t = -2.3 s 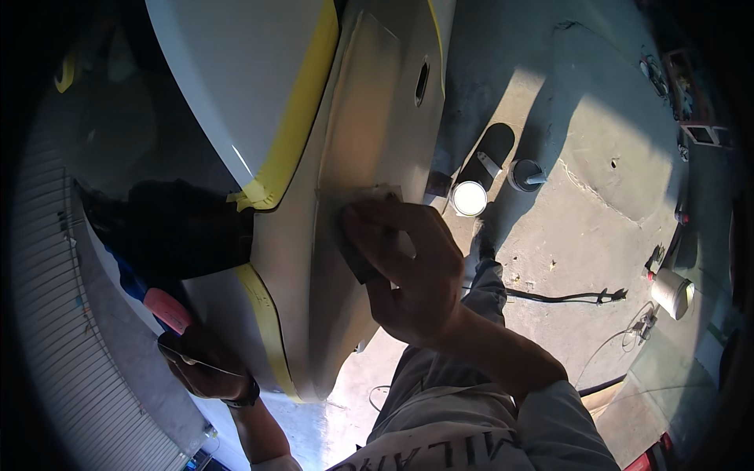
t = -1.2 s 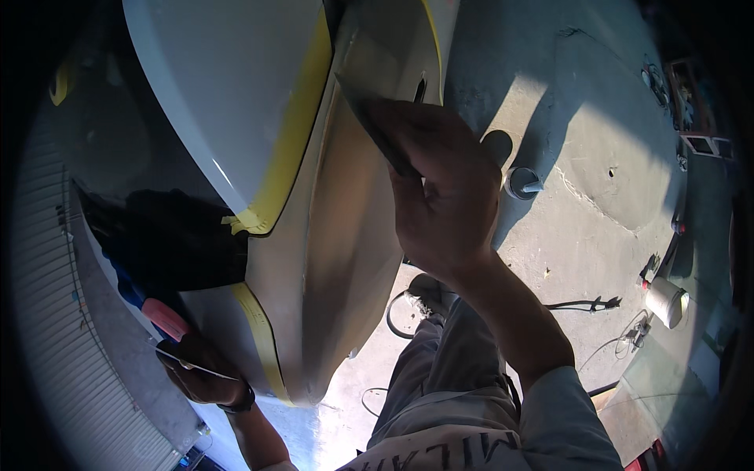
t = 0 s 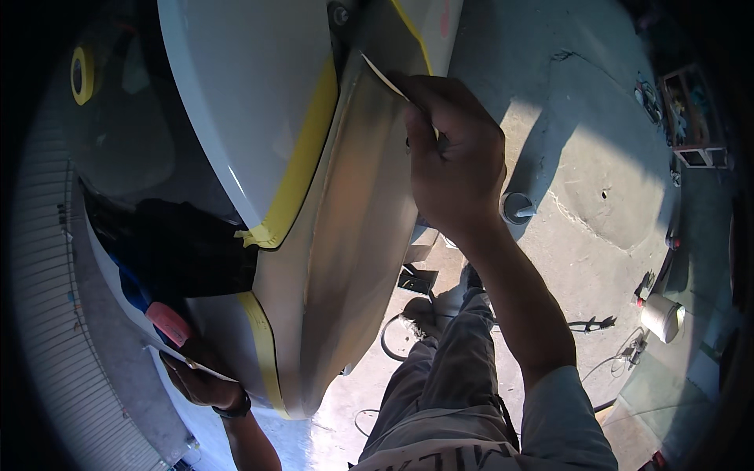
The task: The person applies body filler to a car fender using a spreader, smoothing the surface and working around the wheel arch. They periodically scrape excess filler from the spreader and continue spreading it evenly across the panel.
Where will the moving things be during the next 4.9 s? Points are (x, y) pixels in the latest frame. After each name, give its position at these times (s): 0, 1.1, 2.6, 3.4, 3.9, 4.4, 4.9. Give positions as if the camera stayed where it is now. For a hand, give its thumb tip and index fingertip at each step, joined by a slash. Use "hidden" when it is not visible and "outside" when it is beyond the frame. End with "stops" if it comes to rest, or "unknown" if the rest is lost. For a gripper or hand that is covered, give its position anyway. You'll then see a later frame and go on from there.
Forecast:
small metal filler spreader: (398, 94) (329, 323) (341, 256) (413, 366) (472, 310) (419, 115) (375, 276)
large metal filler-holding blade: (194, 364) (191, 367) (192, 370) (214, 391) (386, 389) (391, 392) (375, 410)
left hand: (198, 349)/(162, 351) (194, 356)/(157, 342) (192, 355)/(162, 346) (231, 391)/(200, 376) (364, 397)/(385, 380) (369, 399)/(391, 381) (355, 415)/(377, 423)
right hand: (420, 121)/(396, 89) (339, 344)/(317, 327) (356, 278)/(330, 245) (424, 387)/(407, 375) (469, 347)/(449, 342) (429, 131)/(401, 102) (366, 309)/(351, 297)

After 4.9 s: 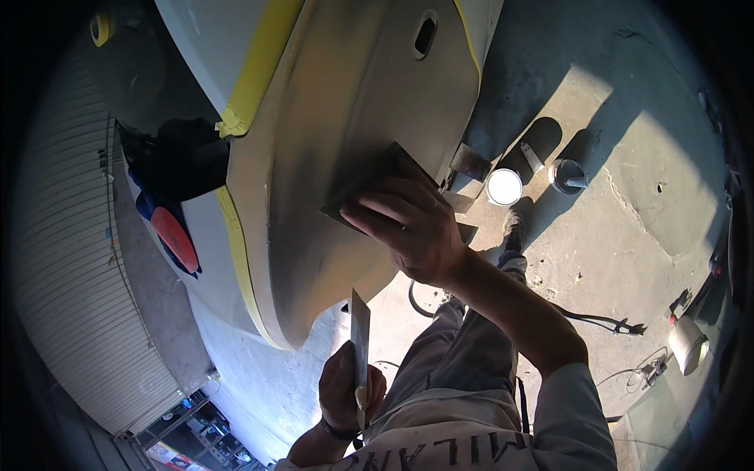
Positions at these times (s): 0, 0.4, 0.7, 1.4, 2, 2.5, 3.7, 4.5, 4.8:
small metal filler spreader: (379, 194) (385, 373) (421, 275) (375, 138) outside (515, 140) (424, 67) (444, 1) (412, 39)
large metal filler-holding blade: (359, 353) (375, 331) (364, 358) (383, 358) (436, 324) (425, 281) (384, 354) (396, 335) (384, 350)
left hand: (337, 354)/(358, 368) (350, 345)/(378, 340) (333, 359)/(352, 365) (356, 350)/(373, 366) (397, 326)/(417, 329) (387, 294)/(408, 278) (364, 355)/(382, 358) (370, 332)/(393, 327) (363, 349)/(385, 341)
right hand: (365, 231)/(348, 214) (379, 414)/(358, 422) (426, 297)/(402, 279) (398, 181)/(349, 166) outside (531, 145)/(503, 102) (448, 113)/(401, 103) outside (427, 26)/outside

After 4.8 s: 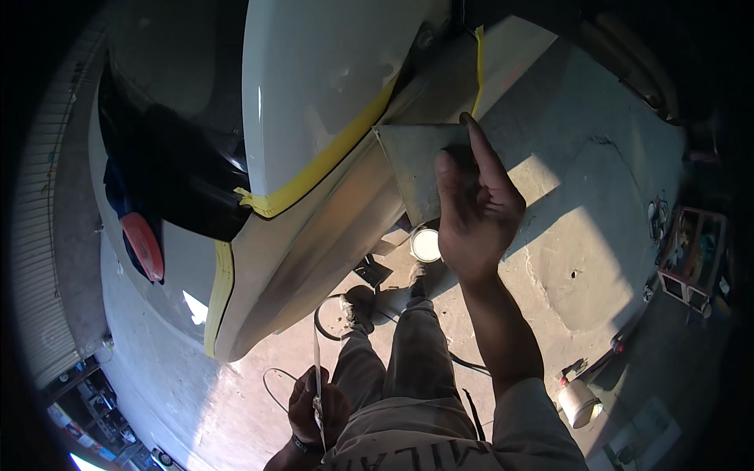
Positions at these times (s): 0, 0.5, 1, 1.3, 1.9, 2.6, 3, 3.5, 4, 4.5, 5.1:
small metal filler spreader: (424, 167) (296, 301) (305, 417) (419, 282) (366, 313) (473, 116) (471, 312) (408, 397) outside (376, 457) (384, 453)
large metal filler-holding blade: (318, 383) (293, 399) (285, 385) (287, 391) (333, 389) (343, 380) (422, 355) (378, 396) (316, 439) (332, 448) (346, 432)
left hand: (300, 379)/(320, 376) (277, 391)/(290, 414) (270, 381)/(282, 375) (271, 389)/(289, 386) (315, 390)/(334, 381) (325, 381)/(348, 375) (388, 357)/(410, 351) (355, 408)/(359, 399) (299, 437)/(310, 432) (307, 450)/(323, 438) (324, 441)/(329, 422)
right hand: (442, 161)/(464, 118) (313, 302)/(307, 270) (318, 434)/(300, 436) (427, 276)/(440, 244) (380, 309)/(380, 275) (466, 153)/(449, 138) (477, 288)/(470, 256) (401, 387)/(410, 358) outside (380, 458)/(381, 446) (381, 462)/(370, 460)

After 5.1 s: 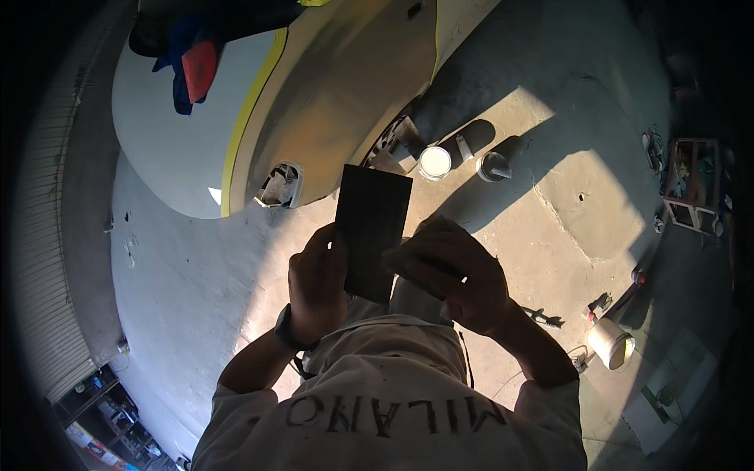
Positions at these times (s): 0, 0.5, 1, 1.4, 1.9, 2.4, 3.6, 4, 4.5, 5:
small metal filler spreader: (422, 259) (366, 197) (300, 143) (304, 127) (293, 148) (295, 144) (313, 123) (310, 96) (327, 76) (278, 171)
large metal filler-holding blade: (372, 231) (217, 65) (209, 54) (202, 55) (200, 55) (200, 59) (203, 56) (201, 59) stops
left hand: (344, 240)/(351, 226) (214, 85)/(196, 65) (219, 74)/(192, 53) (212, 77)/(189, 54) (208, 79)/(186, 57) (211, 80)/(187, 55) (216, 81)/(188, 51) (213, 85)/(186, 58) (215, 81)/(190, 57) (210, 73)/(189, 52)
right hand: (420, 286)/(405, 269) (364, 203)/(369, 187) (309, 148)/(293, 131) (302, 135)/(295, 120) (289, 153)/(275, 135) (284, 152)/(278, 137) (314, 139)/(298, 121) (322, 107)/(304, 88) (333, 92)/(317, 72) (265, 187)/(258, 171)

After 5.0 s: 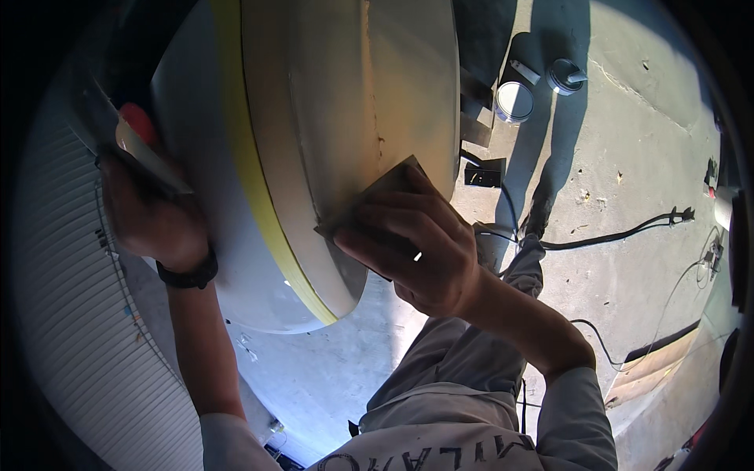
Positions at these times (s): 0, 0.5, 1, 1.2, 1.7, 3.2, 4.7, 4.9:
small metal filler spreader: (377, 218) (404, 126) (354, 8) (354, 68) (385, 245) (361, 8) (452, 350) (463, 183)
large metal filler-holding blade: (135, 141) (131, 135) (137, 143) (132, 139) (133, 136) (348, 366) (385, 347) (379, 356)
left hand: (162, 145)/(112, 143) (173, 146)/(111, 141) (172, 154)/(115, 149) (161, 152)/(118, 145) (166, 142)/(111, 138) (325, 378)/(349, 370) (360, 361)/(385, 344) (359, 374)/(382, 361)
right hand: (369, 255)/(342, 239) (427, 142)/(390, 121) (395, 23)/(332, 2) (386, 82)/(325, 59) (361, 283)/(342, 274) (398, 15)/outside (450, 394)/(428, 393) (470, 194)/(458, 166)

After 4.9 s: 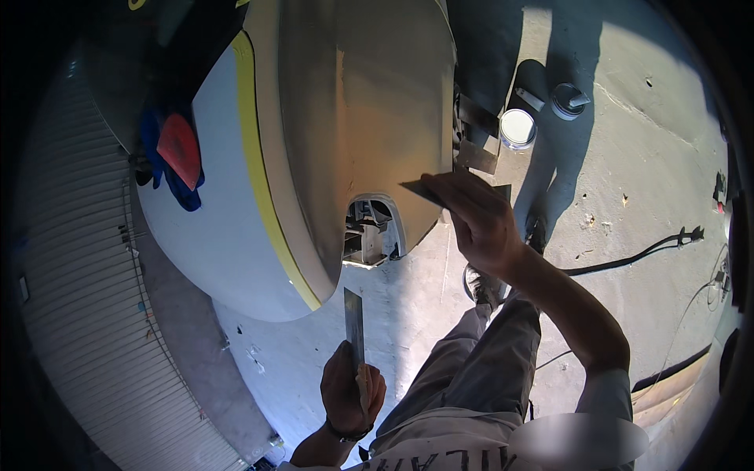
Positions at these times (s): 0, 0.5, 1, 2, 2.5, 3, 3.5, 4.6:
small metal filler spreader: (430, 192) (367, 82) (377, 182) (400, 90) (385, 180) (409, 309) (360, 256) (363, 226)
large metal filler-holding blade: (356, 341) (382, 340) (372, 342) (402, 324) (394, 336) (379, 325) (351, 366) (349, 369)
left hand: (337, 357)/(357, 346) (363, 351)/(384, 336) (354, 350)/(374, 339) (381, 331)/(400, 324) (378, 340)/(396, 336) (370, 337)/(388, 331) (341, 373)/(358, 371) (337, 372)/(358, 373)
right hand: (440, 203)/(421, 177) (390, 89)/(357, 72) (382, 211)/(363, 197) (424, 99)/(394, 81) (395, 207)/(368, 195) (413, 331)/(396, 314) (369, 266)/(353, 243) (375, 244)/(362, 222)

